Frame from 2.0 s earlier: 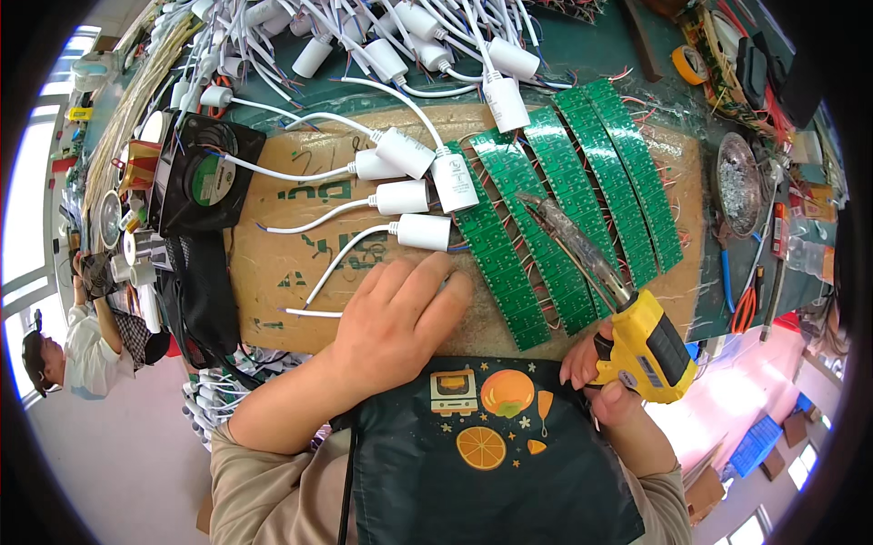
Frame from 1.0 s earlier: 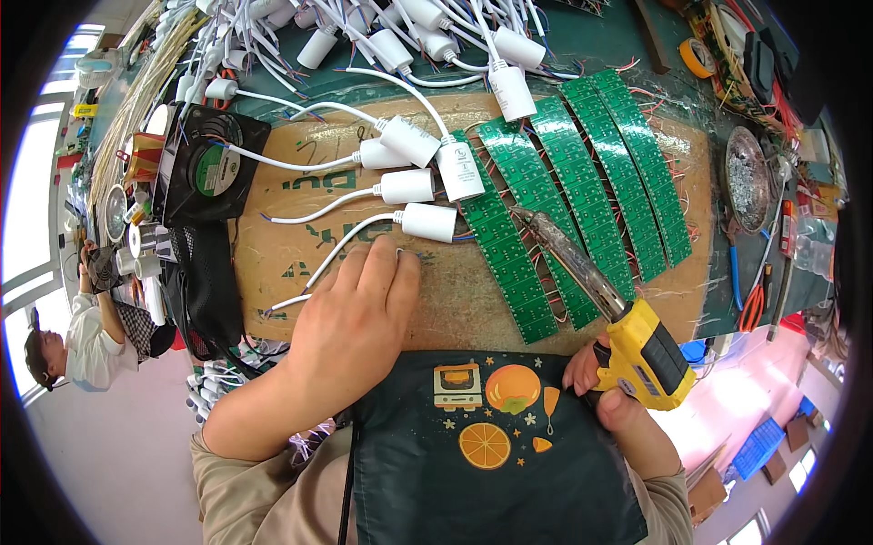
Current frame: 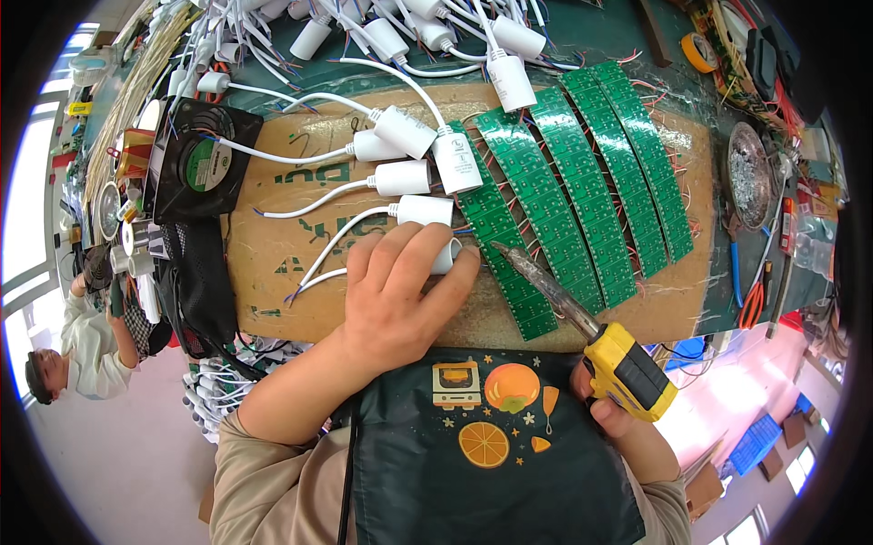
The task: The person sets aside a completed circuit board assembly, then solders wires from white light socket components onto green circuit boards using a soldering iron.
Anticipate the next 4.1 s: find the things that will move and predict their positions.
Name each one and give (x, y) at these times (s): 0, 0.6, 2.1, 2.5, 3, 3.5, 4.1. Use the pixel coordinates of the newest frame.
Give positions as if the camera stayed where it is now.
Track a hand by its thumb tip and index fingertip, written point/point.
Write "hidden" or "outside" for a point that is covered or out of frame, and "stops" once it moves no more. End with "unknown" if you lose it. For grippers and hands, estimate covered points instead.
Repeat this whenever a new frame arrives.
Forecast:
yellow soldering gun: (615, 353) (613, 348) (620, 350) (613, 349) (613, 350) (641, 350) (684, 311)
right hand: (584, 407)/(583, 390) (582, 401)/(582, 389) (590, 405)/(583, 384) (585, 402)/(582, 391) (582, 401)/(580, 389) (602, 409)/(586, 372) (653, 375)/(645, 291)

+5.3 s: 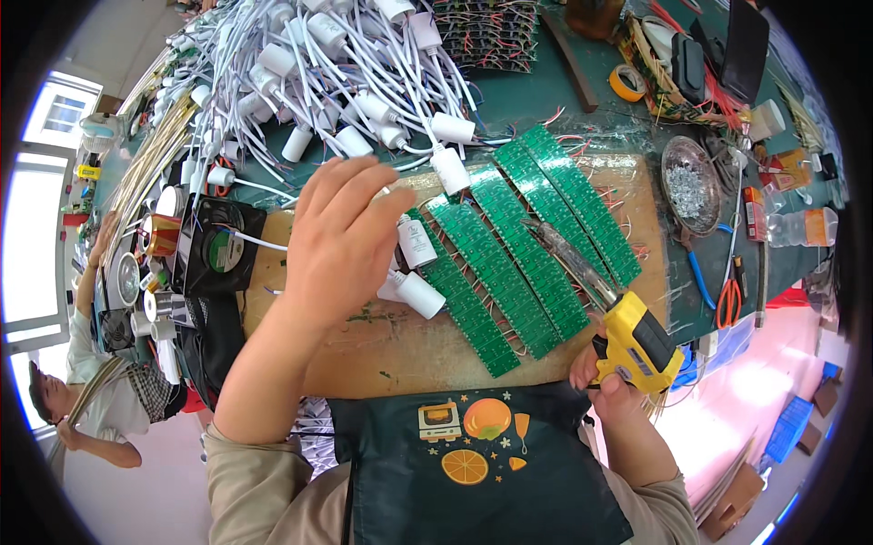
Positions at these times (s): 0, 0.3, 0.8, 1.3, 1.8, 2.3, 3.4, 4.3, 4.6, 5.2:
yellow soldering gun: (628, 324) (631, 321) (636, 323) (628, 320) (629, 326) (600, 373) (587, 391) (583, 387) (586, 386) (580, 394)
white light socket with cable: (450, 170) (436, 222) (398, 362) (404, 338) (408, 337) (421, 335) (430, 326) stops
left hand: (389, 222)/(414, 200) (431, 181)/(466, 162) (391, 354)/(379, 297) (414, 352)/(428, 332) (417, 349)/(437, 331) (425, 345)/(442, 329) (436, 340)/(446, 327) stops
right hand: (610, 387)/(596, 317) (610, 382)/(592, 332) (615, 386)/(600, 321) (609, 388)/(593, 325) (606, 395)/(597, 324) (569, 423)/(567, 412) (566, 436)/(569, 426) stops

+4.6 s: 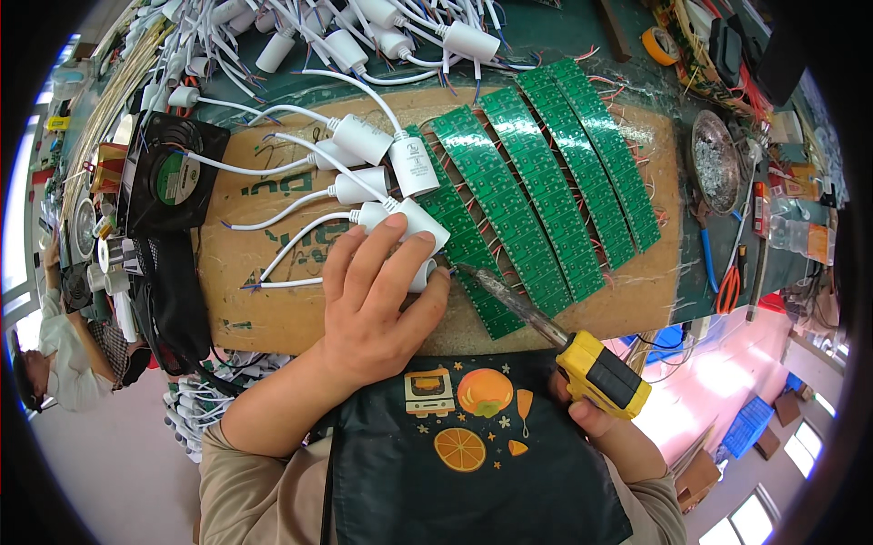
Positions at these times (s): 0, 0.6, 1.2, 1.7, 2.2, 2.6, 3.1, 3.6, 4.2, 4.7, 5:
yellow soldering gun: (585, 358) (579, 366) (580, 363) (585, 364) (584, 364) (645, 346) (754, 280) (702, 272) (593, 363) (580, 363) (579, 360)
left hand: (420, 286)/(436, 278) (420, 286)/(434, 280) (431, 295)/(438, 283) (433, 294)/(436, 285) (426, 290)/(440, 283) (428, 292)/(434, 283) (431, 290)/(439, 282) (391, 304)/(403, 279) (428, 290)/(443, 278) stops
right hand: (562, 407)/(562, 399) (558, 411)/(561, 403) (560, 409)/(564, 403) (562, 409)/(564, 401) (560, 409)/(563, 401) (626, 403)/(605, 339) (728, 304)/(726, 267) (677, 322)/(661, 259) (565, 407)/(562, 397) (558, 405)/(561, 401) (556, 406)/(560, 400)

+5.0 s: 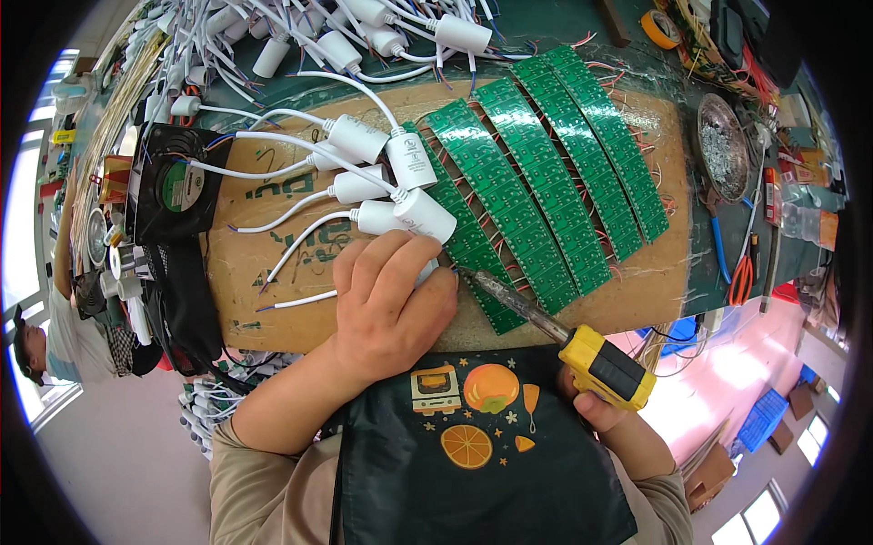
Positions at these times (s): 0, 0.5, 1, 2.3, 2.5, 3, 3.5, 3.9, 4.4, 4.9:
yellow soldering gun: (589, 353) (661, 340) (760, 264) (694, 264) (695, 264) (692, 262) (685, 261) (682, 257) (680, 264) (679, 271)
white light socket with cable: (423, 272) (426, 271) (414, 271) (422, 272) (416, 272) (464, 251) (468, 245) stops
left hand: (435, 285)/(444, 275) (439, 284)/(451, 278) (426, 284)/(438, 278) (439, 283)/(448, 272) (418, 295)/(424, 265) (436, 287)/(451, 268) (332, 34)/(354, 1) outside unknown
right hand: (566, 400)/(570, 394) (634, 396)/(617, 345) (735, 286)/(735, 264) (664, 325)/(654, 251) (666, 321)/(657, 251) (664, 324)/(653, 251) (659, 314)/(650, 252) (658, 309)/(650, 249) unknown

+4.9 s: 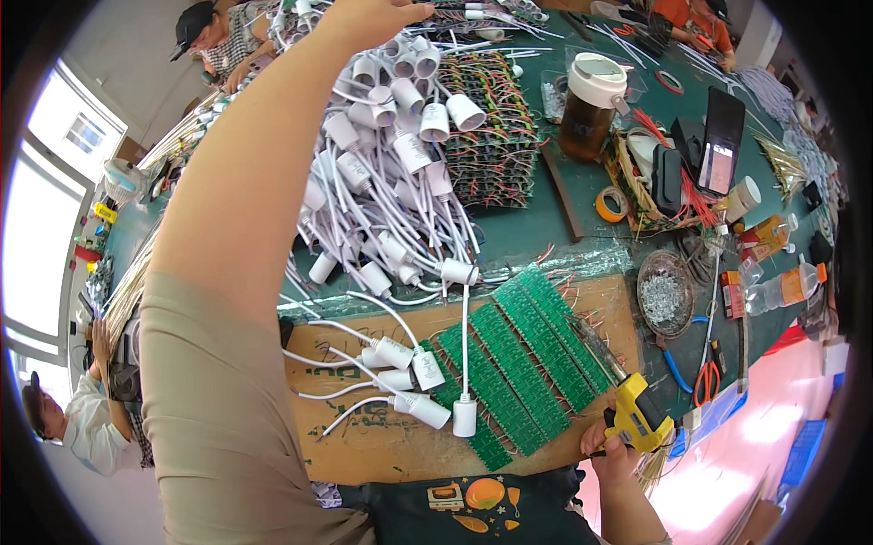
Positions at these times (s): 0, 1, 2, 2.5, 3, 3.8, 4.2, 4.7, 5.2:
yellow soldering gun: (633, 401) (636, 390) (644, 383) (650, 405) (590, 481) (581, 484) (582, 484) (582, 483) (593, 485)
bunch of white light sockets: (375, 14) (357, 163) (353, 269) stops
left hand: (424, 17)/(403, 22) (370, 158)/(374, 115) (169, 440)/(103, 392) (440, 456)/(439, 442) (449, 450)/(451, 442) (452, 447)/(456, 439) stops
right hand: (611, 441)/(608, 400) (613, 434)/(610, 392) (620, 430)/(616, 381) (619, 453)/(617, 397) (569, 518)/(567, 506) (555, 518)/(555, 507) (555, 519)/(554, 505) (557, 520)/(560, 506) (568, 523)/(567, 505)

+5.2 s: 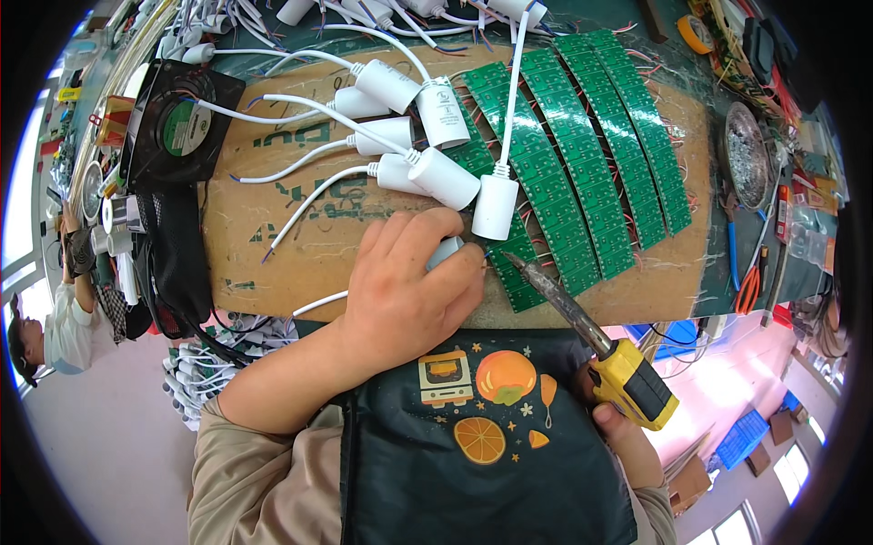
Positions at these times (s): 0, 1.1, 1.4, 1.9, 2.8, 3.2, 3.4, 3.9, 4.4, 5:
yellow soldering gun: (623, 368) (619, 369) (614, 369) (615, 370) (632, 369) (644, 358) (652, 353) (650, 345) (647, 344) (634, 352)
white light socket with cable: (443, 252) (451, 267) (460, 274) (461, 275) (461, 272) (449, 232) (446, 245) stops
white light socket with cable: outside outside outside outside outside outside outside outside outside (427, 325)
left hand: (465, 269)/(474, 253) (471, 270)/(476, 260) (469, 269)/(473, 260) (469, 270)/(473, 261) (462, 289)/(475, 257) (421, 256)/(431, 228) (428, 224)/(422, 189) outside outside (422, 349)/(467, 328)
right hand: (589, 415)/(583, 387) (582, 413)/(582, 394) (576, 409)/(574, 391) (571, 413)/(576, 384) (598, 411)/(595, 385) (608, 405)/(600, 374) (615, 402)/(607, 369) (614, 399)/(612, 328) (617, 387)/(607, 362) (599, 395)/(592, 377)

